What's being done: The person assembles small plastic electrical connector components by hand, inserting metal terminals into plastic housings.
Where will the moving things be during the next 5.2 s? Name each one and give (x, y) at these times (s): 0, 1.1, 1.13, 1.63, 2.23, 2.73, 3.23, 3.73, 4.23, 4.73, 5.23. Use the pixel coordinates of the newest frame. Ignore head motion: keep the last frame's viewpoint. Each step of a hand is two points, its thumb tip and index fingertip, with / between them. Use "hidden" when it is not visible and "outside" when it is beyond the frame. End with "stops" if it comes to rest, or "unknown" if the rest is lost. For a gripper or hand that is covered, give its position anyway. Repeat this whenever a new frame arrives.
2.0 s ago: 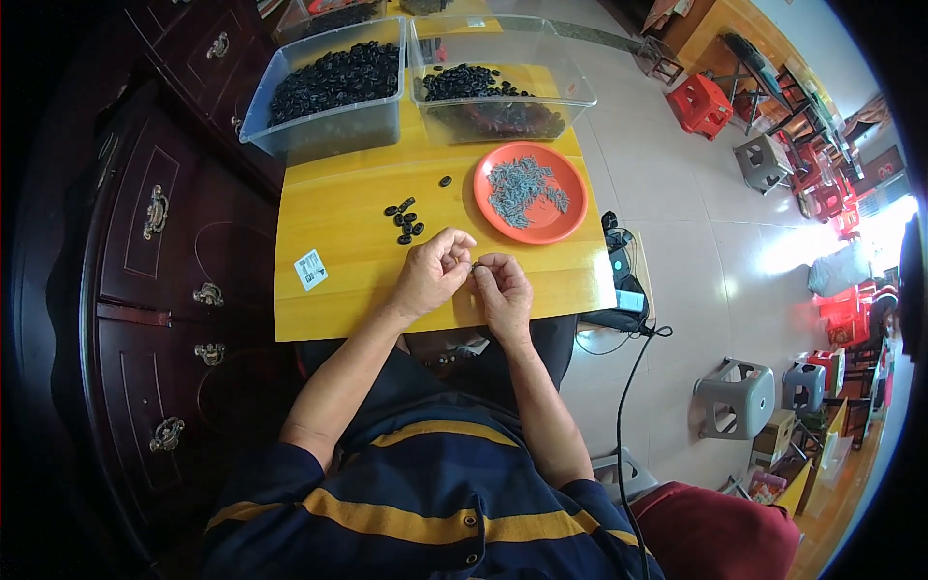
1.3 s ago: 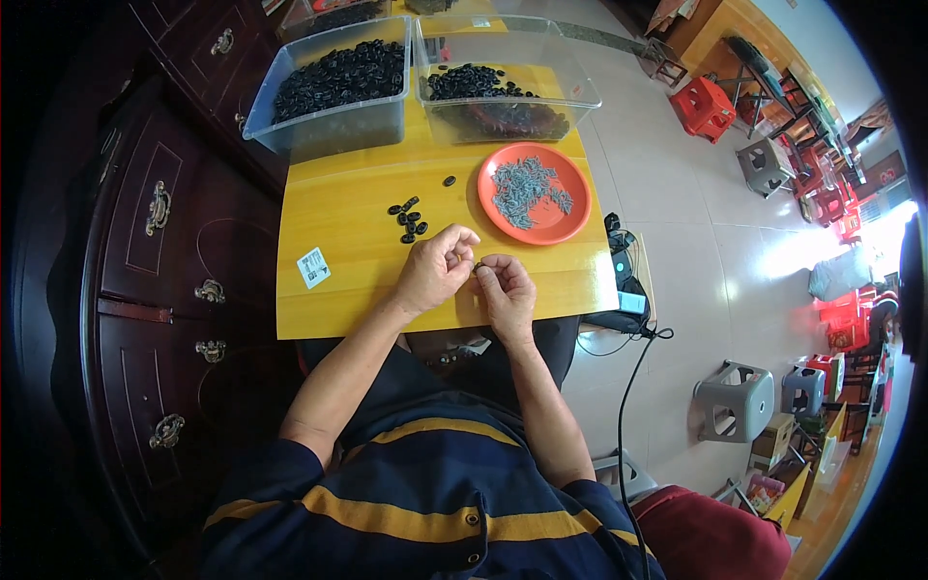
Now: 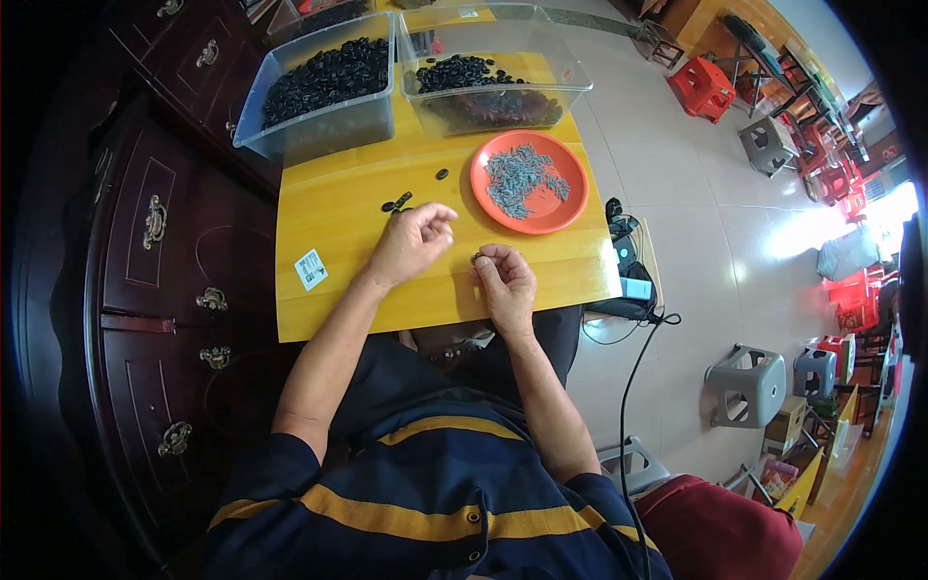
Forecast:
small black plastic insert: (477, 257) (496, 249) (498, 249) (497, 247) (478, 252) (477, 255) (454, 278) (466, 265) (471, 262) (477, 253) (475, 255)
black oval plastic housing: (442, 174) hidden hidden (496, 309) (474, 306) (452, 291) (429, 276) (444, 284) (450, 289) (470, 324) (476, 316)
left hand: (449, 237)/(453, 219) (470, 223)/(468, 219) (475, 233)/(473, 231) (492, 304)/(490, 301) (477, 312)/(480, 300) (462, 308)/(467, 290) (434, 286)/(435, 264) (452, 295)/(451, 276) (452, 295)/(459, 280) (466, 324)/(471, 315) (476, 319)/(478, 307)
right hand: (480, 259)/(481, 253) (495, 253)/(495, 247) (501, 251)/(501, 245) (503, 248)/(503, 243) (486, 251)/(484, 247) (486, 254)/(483, 249) (463, 274)/(460, 267) (475, 265)/(471, 259) (480, 262)/(475, 257) stops

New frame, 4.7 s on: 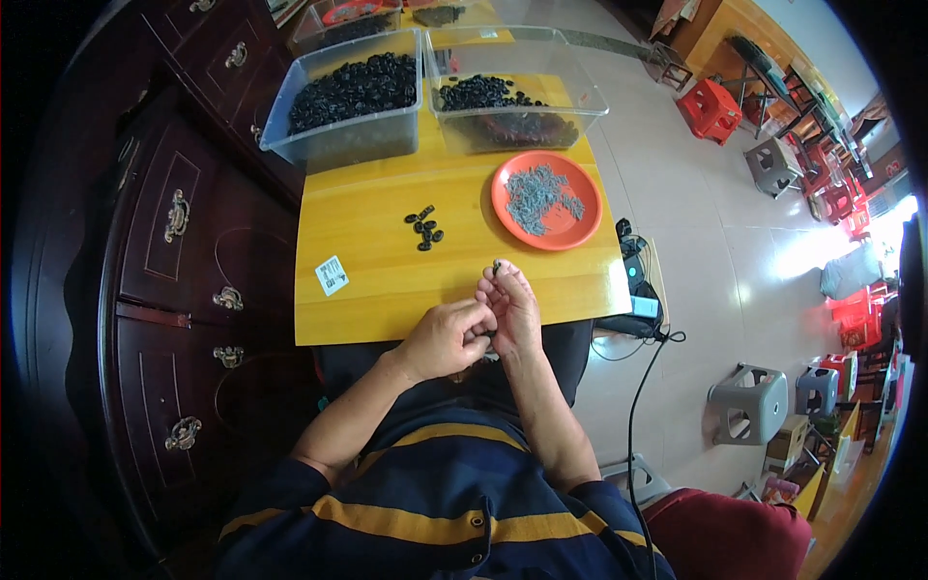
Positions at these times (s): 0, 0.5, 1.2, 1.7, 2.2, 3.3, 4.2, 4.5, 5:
small black plastic insert: (496, 267) (493, 269) (470, 285) (460, 291) (460, 287) (459, 290) (460, 281) (465, 287) hidden
black oval plastic housing: (490, 333) (494, 326) (447, 275) (449, 279) (453, 285) (453, 290) (454, 280) (460, 287) (427, 281)
left hand: (484, 335)/(490, 326) (493, 330)/(497, 319) (442, 280)/(447, 266) (445, 285)/(450, 272) (447, 288)/(454, 275) (459, 300)/(463, 277) (465, 290)/(462, 273) (466, 296)/(466, 280) (422, 275)/(428, 269)
right hand: (504, 269)/(499, 263) (500, 271)/(496, 268) (477, 282)/(475, 276) (469, 288)/(466, 281) (466, 288)/(462, 283) (471, 285)/(460, 289) (475, 278)/(467, 282) (475, 283)/(467, 288) (457, 289)/(452, 297)

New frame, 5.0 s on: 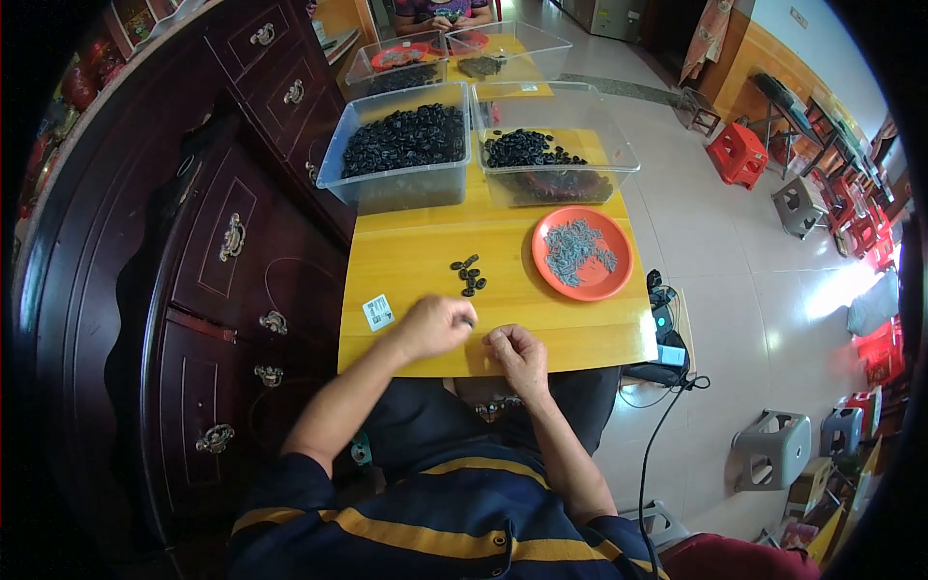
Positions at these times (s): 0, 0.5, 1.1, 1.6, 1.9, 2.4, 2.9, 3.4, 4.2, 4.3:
small black plastic insert: (468, 262) (468, 262) (499, 292) (525, 318) (527, 319) (531, 320) (536, 321) (529, 315) (513, 322) (512, 322)
left hand: (465, 318)/(470, 312) (453, 255)/(455, 245) (469, 263)/(464, 262) (513, 321)/(515, 321) (539, 281)/(539, 278) (586, 267)/(582, 266) (584, 266)/(585, 261) (514, 310)/(519, 306) (505, 319)/(507, 307) (505, 319)/(507, 308)
right hand: (496, 332)/(491, 340) (502, 330)/(495, 336) (503, 329)/(496, 335) (520, 325)/(523, 322) (532, 324)/(533, 323) (527, 329)/(529, 325) (528, 329)/(530, 325) (530, 320)/(528, 313) (515, 328)/(513, 321) (515, 328)/(513, 322)

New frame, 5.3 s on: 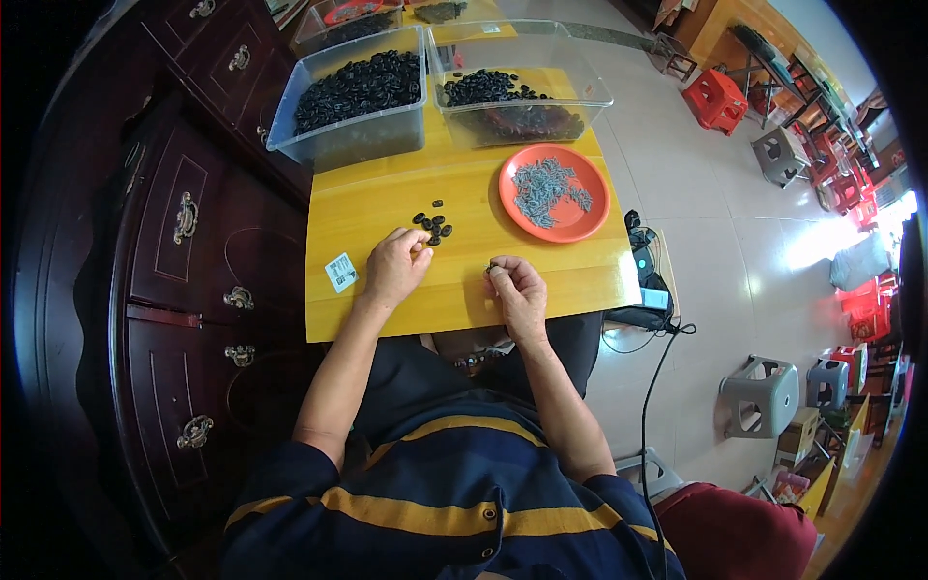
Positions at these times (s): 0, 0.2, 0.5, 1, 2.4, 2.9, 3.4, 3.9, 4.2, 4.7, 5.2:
small black plastic insert: (490, 270) (489, 270) (490, 268) (508, 253) (507, 260) (487, 274) (483, 272) stops
black oval plastic housing: (434, 242) (433, 240) (444, 248) (497, 307) hidden (468, 266) (471, 267) stops
left hand: (427, 251)/(426, 239) (434, 247)/(431, 239) (441, 254)/(437, 250) (489, 308)/(493, 305) (494, 308)/(499, 300) (465, 271)/(470, 257) (467, 277)/(474, 258) (472, 279)/(479, 263) (467, 280)/(482, 264) (485, 284)/(487, 258) (479, 284)/(484, 265)
right hand: (495, 269)/(492, 264) (495, 269)/(491, 263) (494, 269)/(492, 264) (512, 256)/(510, 250) (510, 263)/(509, 258) (492, 273)/(490, 267) (488, 274)/(486, 268) (487, 275)/(484, 270) (484, 275)/(477, 274) (495, 271)/(487, 270) (490, 270)/(484, 276)

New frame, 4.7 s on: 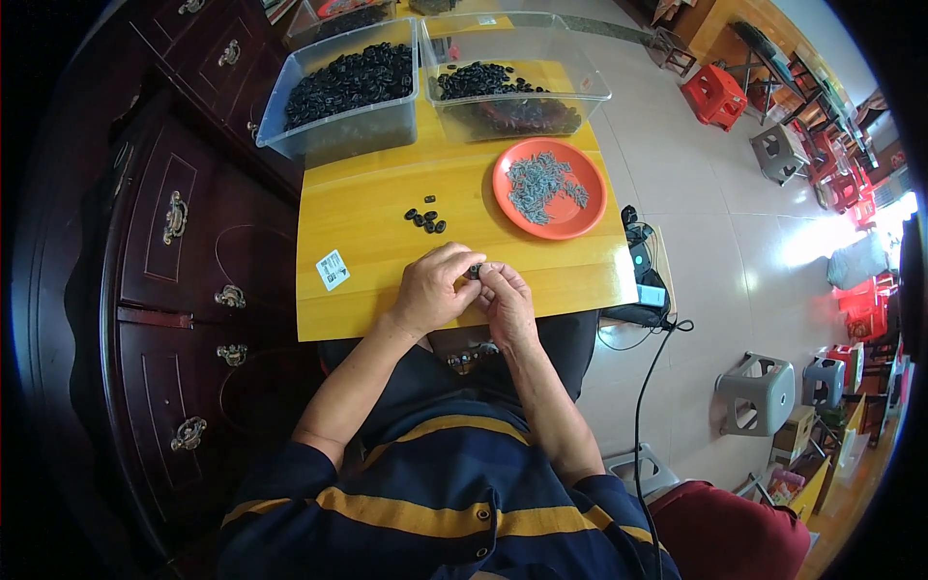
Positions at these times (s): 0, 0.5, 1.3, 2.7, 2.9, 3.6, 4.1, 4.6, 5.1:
small black plastic insert: (429, 199) (429, 199) (429, 199) (462, 214) (497, 250) (543, 260) (526, 256) (518, 253) (471, 263)
left hand: (478, 281)/(481, 255) (473, 282)/(477, 263) (479, 283)/(484, 262) (453, 215)/(451, 211) (486, 245)/(484, 241) (545, 219)/(548, 216) (546, 212)/(541, 211) (525, 222)/(522, 220) (457, 270)/(461, 267)
right hand: (489, 268)/(481, 267) (484, 268)/(477, 273) (489, 262)/(479, 273) (484, 261)/(475, 264) (506, 254)/(495, 257) (545, 259)/(543, 253) (529, 260)/(525, 250) (520, 260)/(517, 250) (478, 267)/(475, 259)

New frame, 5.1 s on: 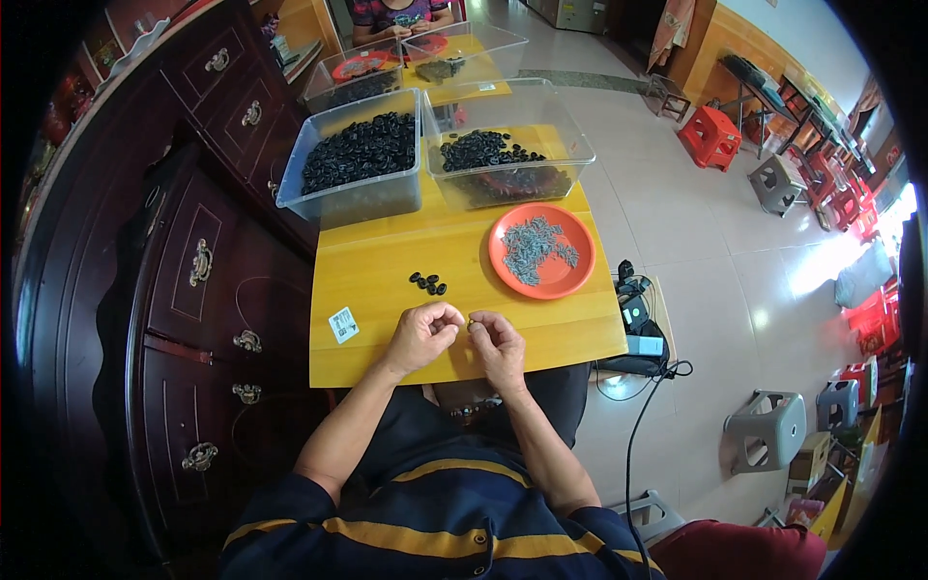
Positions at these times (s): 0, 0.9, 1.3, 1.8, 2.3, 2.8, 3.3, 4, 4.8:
small black plastic insert: (470, 322) (474, 325) (474, 324) (473, 326) (471, 328) (473, 328) (472, 327) (483, 309) (492, 300)
black oval plastic housing: (431, 289) (431, 289) (431, 289) (431, 289) (431, 289) (431, 289) (431, 297) (438, 308) (448, 324)
left hand: (456, 328)/(460, 326) (464, 320)/(464, 309) (464, 320)/(464, 308) (466, 321)/(465, 310) (462, 326)/(466, 310) (431, 299)/(434, 286) (434, 299)/(431, 294) (483, 359)/(484, 351) (454, 332)/(455, 316)
right hand: (476, 326)/(474, 318) (478, 328)/(477, 320) (477, 328)/(476, 320) (477, 328)/(476, 321) (476, 331)/(476, 323) (477, 333)/(477, 323) (477, 330)/(476, 322) (489, 311)/(488, 304) (498, 300)/(499, 291)

